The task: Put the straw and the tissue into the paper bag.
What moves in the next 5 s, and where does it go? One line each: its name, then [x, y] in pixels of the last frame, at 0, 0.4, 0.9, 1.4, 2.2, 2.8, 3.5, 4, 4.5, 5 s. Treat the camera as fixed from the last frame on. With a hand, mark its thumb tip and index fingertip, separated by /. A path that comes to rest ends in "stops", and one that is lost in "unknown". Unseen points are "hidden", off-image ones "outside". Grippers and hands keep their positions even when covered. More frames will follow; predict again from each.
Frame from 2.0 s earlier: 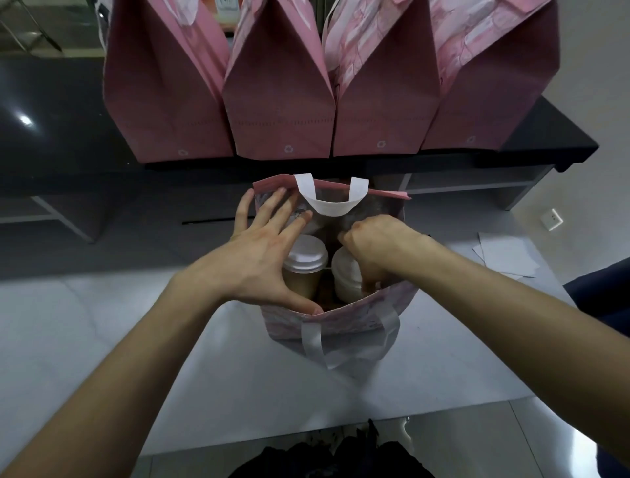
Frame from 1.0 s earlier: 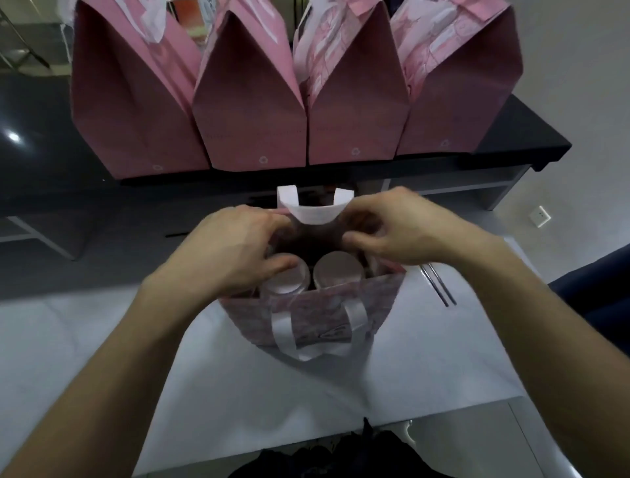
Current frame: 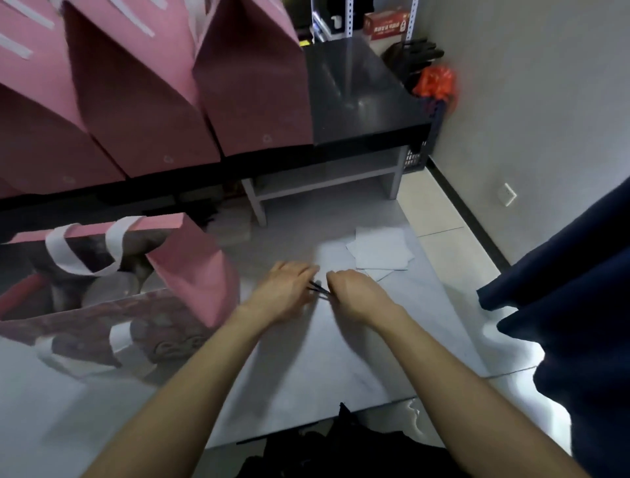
pink patterned bag with white handles: [123, 301] [123, 301] [123, 301] [123, 301] [123, 301] [123, 301] [123, 301] [142, 309] [135, 305] [148, 303]
black wrapped straws: [319, 290] [330, 286] [322, 235] [325, 225] [313, 199] [333, 188] [265, 168] [10, 221] [101, 244] hidden
white tissues: [380, 250] [380, 250] [374, 249] [374, 253] [344, 247] [348, 245] [239, 164] outside [67, 260] hidden
left hand: [311, 293]/[316, 267] [307, 290]/[303, 290] [325, 268]/[322, 262] [328, 253]/[326, 253] [314, 231]/[306, 233] [331, 217]/[322, 216] [231, 201]/[229, 187] [58, 306]/[50, 222] [49, 329]/[49, 218] [52, 286]/[51, 245]
right hand: [341, 290]/[338, 285] [374, 256]/[378, 259] [386, 260]/[385, 260] [397, 245]/[394, 241] [388, 257]/[388, 255] [352, 232]/[352, 229] [264, 158]/[267, 160] [17, 216]/[18, 202] [138, 237]/[140, 243] [117, 247]/[104, 246]

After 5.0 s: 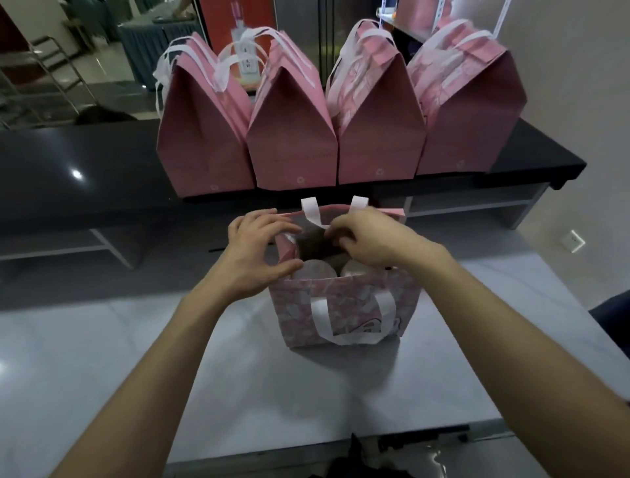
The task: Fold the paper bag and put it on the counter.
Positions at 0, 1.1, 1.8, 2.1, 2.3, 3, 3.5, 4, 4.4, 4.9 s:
left hand: [301, 262]/[299, 230] [296, 263]/[270, 231] [320, 224]/[329, 220] [307, 200]/[314, 205] [301, 236]/[312, 207] [284, 249]/[275, 241] [292, 251]/[281, 227] [286, 251]/[280, 248] [286, 256]/[278, 249] [334, 256]/[327, 243]
right hand: [347, 237]/[329, 237] [388, 260]/[386, 230] [386, 261]/[386, 230] [386, 258]/[390, 236] [382, 255]/[401, 223] [385, 253]/[392, 230] [379, 252]/[387, 227] [389, 240]/[393, 241] [387, 241]/[391, 242] [345, 250]/[350, 243]

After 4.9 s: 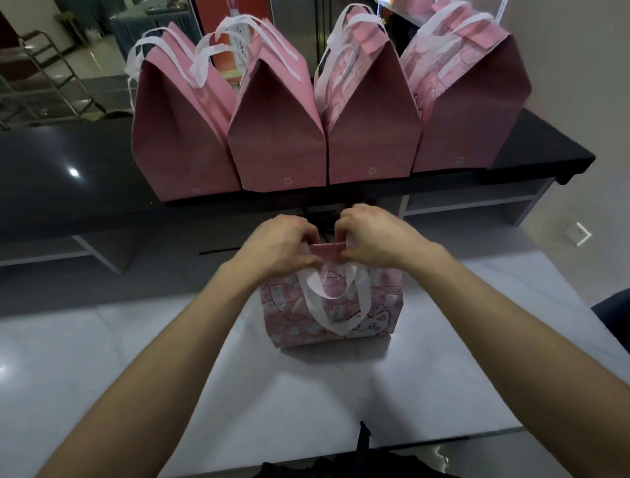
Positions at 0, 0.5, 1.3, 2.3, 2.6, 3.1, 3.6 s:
pink patterned bag with white handles: [333, 294] [328, 295] [319, 288] [318, 294] [312, 293] [162, 335] outside
left hand: [325, 261]/[318, 247] [312, 256]/[306, 238] [263, 239]/[272, 235] [311, 364]/[261, 303] [319, 375]/[276, 301] [172, 427]/[123, 343] [8, 311]/outside
right hand: [336, 255]/[342, 247] [334, 243]/[340, 229] [378, 249]/[378, 250] [347, 373]/[359, 305] [319, 375]/[350, 285] [147, 461]/[209, 324] outside/[28, 192]

